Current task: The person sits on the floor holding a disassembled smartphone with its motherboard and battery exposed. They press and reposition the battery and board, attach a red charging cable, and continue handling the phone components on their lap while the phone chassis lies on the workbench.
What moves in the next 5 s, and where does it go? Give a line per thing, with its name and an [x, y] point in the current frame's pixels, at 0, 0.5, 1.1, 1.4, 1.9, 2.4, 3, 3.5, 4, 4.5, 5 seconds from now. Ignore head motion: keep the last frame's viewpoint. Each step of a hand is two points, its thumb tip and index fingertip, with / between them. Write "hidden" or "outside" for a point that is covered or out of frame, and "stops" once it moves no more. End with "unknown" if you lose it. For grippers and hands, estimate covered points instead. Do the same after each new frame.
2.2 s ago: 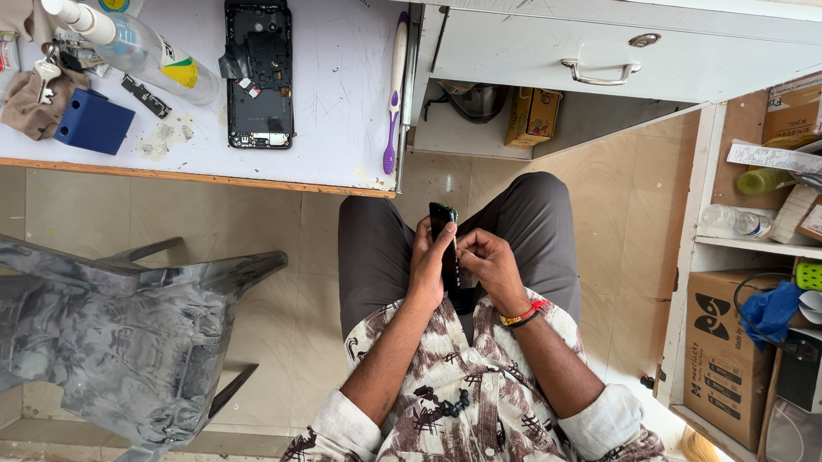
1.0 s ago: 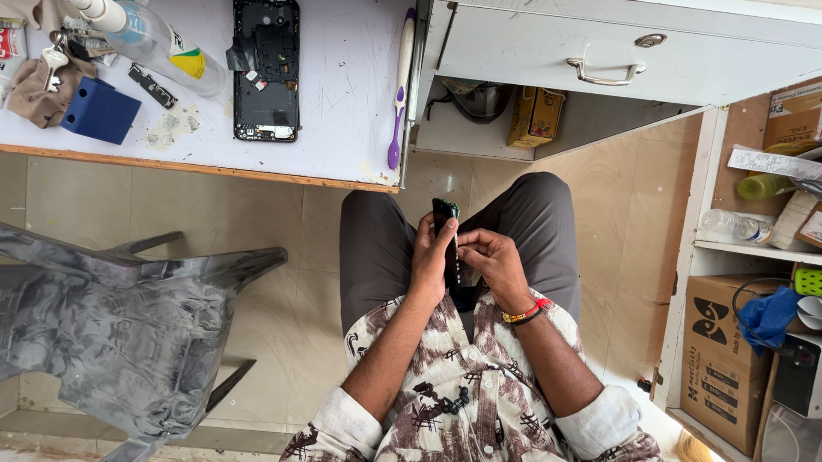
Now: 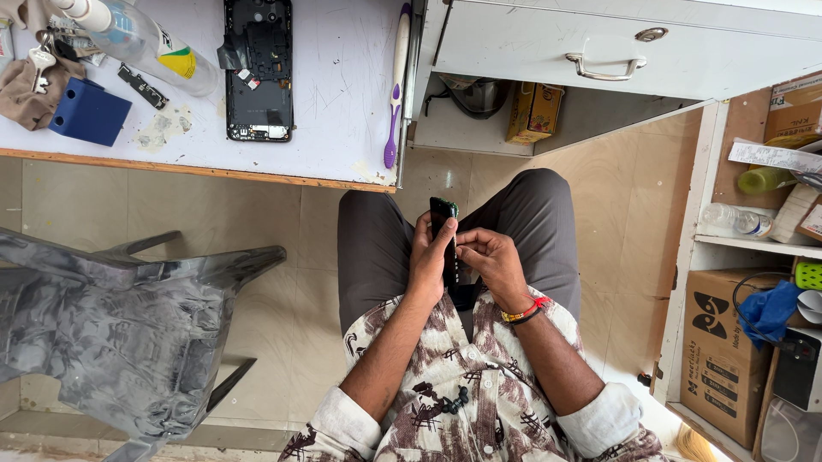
right hand: [459, 250]/[454, 242] [459, 250]/[454, 242] [461, 247]/[456, 242] [461, 246]/[456, 241] [461, 246]/[456, 241] [459, 248]/[455, 244] [460, 249]/[460, 248] [459, 250]/[462, 246] [460, 250]/[457, 233] [459, 250]/[456, 221] [458, 249]/[454, 220]

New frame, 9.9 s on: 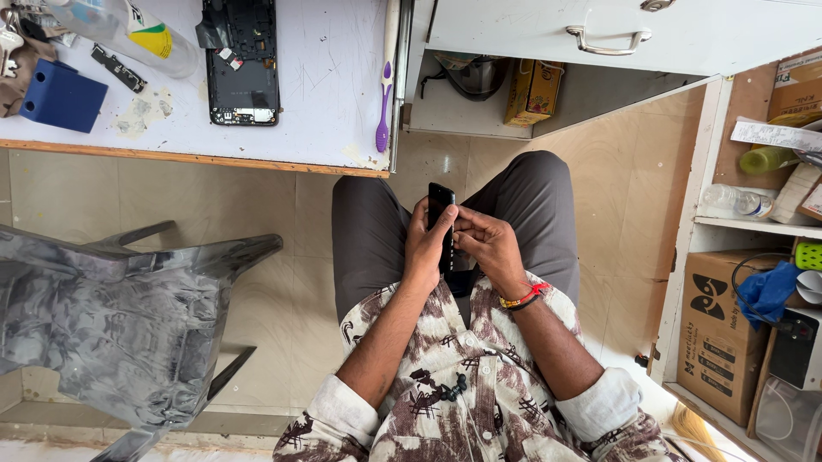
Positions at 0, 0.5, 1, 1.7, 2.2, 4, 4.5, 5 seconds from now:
opened smartphone with exposed board and battery: [443, 227] [442, 227] [446, 236] [460, 250] [452, 241] hidden hidden hidden
left hand: [450, 207]/[445, 200] [420, 201]/[458, 186] [436, 208]/[453, 204] [463, 229]/[465, 239] [452, 218]/[464, 223] [477, 179]/[470, 192] [475, 195]/[468, 209] [496, 187]/[494, 204]
right hand: [455, 234]/[451, 204] [449, 244]/[445, 206] [463, 228]/[460, 209] [471, 220]/[471, 206] [495, 219]/[500, 198] outside outside outside

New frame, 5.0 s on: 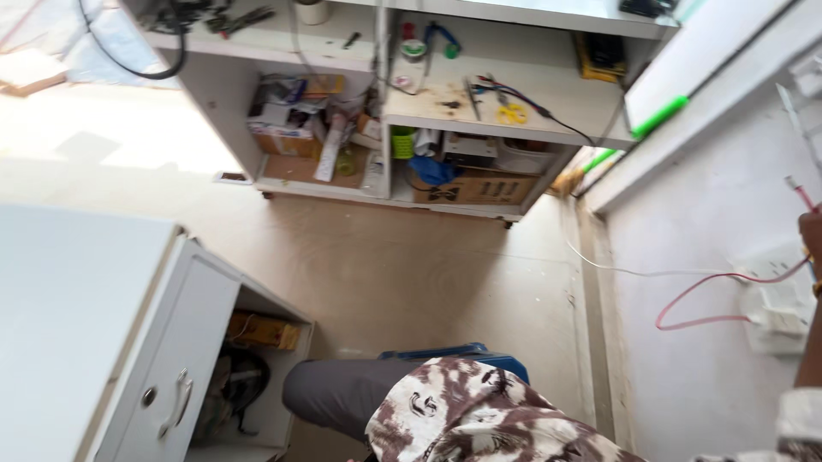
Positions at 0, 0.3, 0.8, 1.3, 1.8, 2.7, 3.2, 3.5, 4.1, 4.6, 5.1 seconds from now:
opened smartphone with exposed board and battery: hidden outside outside outside outside [339, 456] stops
red charging cable: [719, 275] [461, 285] [372, 442] [397, 436] [378, 440] [365, 454] outside [364, 459] outside outside outside
left hand: [308, 421]/[328, 416] [305, 439]/[325, 428] outside outside/[326, 461] outside/[313, 451] outside/[316, 445] outside/[317, 443] outside/[321, 443] stops
right hand: [784, 220]/[801, 215] [475, 282]/[471, 280] [376, 433]/[375, 429] [401, 413]/[399, 410] [390, 414]/[391, 408] [383, 414]/[388, 413] stops

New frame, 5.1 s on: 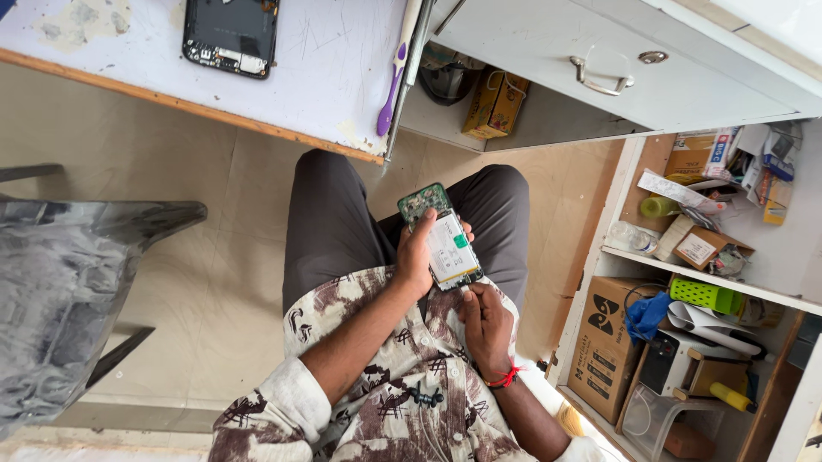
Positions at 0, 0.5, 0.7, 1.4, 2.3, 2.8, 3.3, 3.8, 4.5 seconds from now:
red charging cable: [465, 291] [488, 337] [463, 314] stops
left hand: [429, 211]/[453, 219] [413, 207]/[444, 214] [420, 205]/[451, 214] stops
right hand: [469, 292]/[466, 292] [481, 296]/[475, 288] [493, 265]/[490, 254] [472, 248]/[464, 246] [468, 244]/[461, 240] stops

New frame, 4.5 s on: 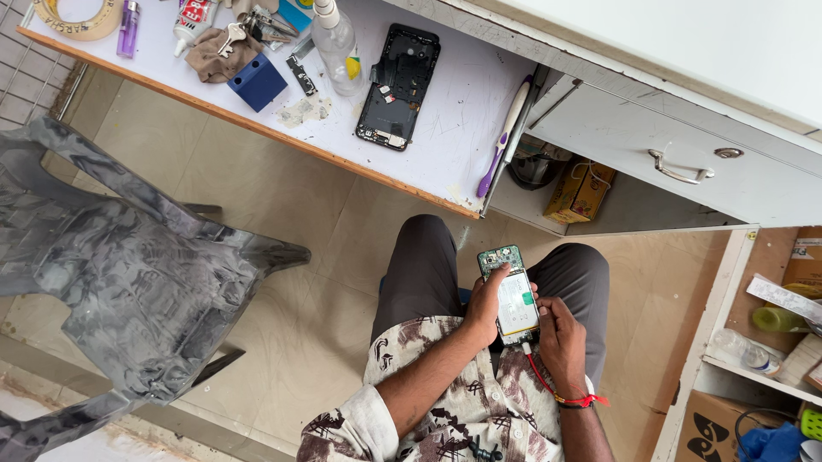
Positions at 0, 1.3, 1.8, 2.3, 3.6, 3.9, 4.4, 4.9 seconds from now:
opened smartphone with exposed board and battery: [511, 295] [485, 295] [485, 293] [482, 292] [503, 290] stops
left hand: [505, 265]/[522, 277] [469, 262]/[493, 274] [470, 260]/[490, 270] [470, 259]/[490, 270] [502, 262]/[517, 269] stops
right hand: [544, 307]/[538, 303] [527, 317]/[526, 309] [524, 315]/[524, 310] [514, 312]/[518, 309] [537, 302]/[529, 294] stops

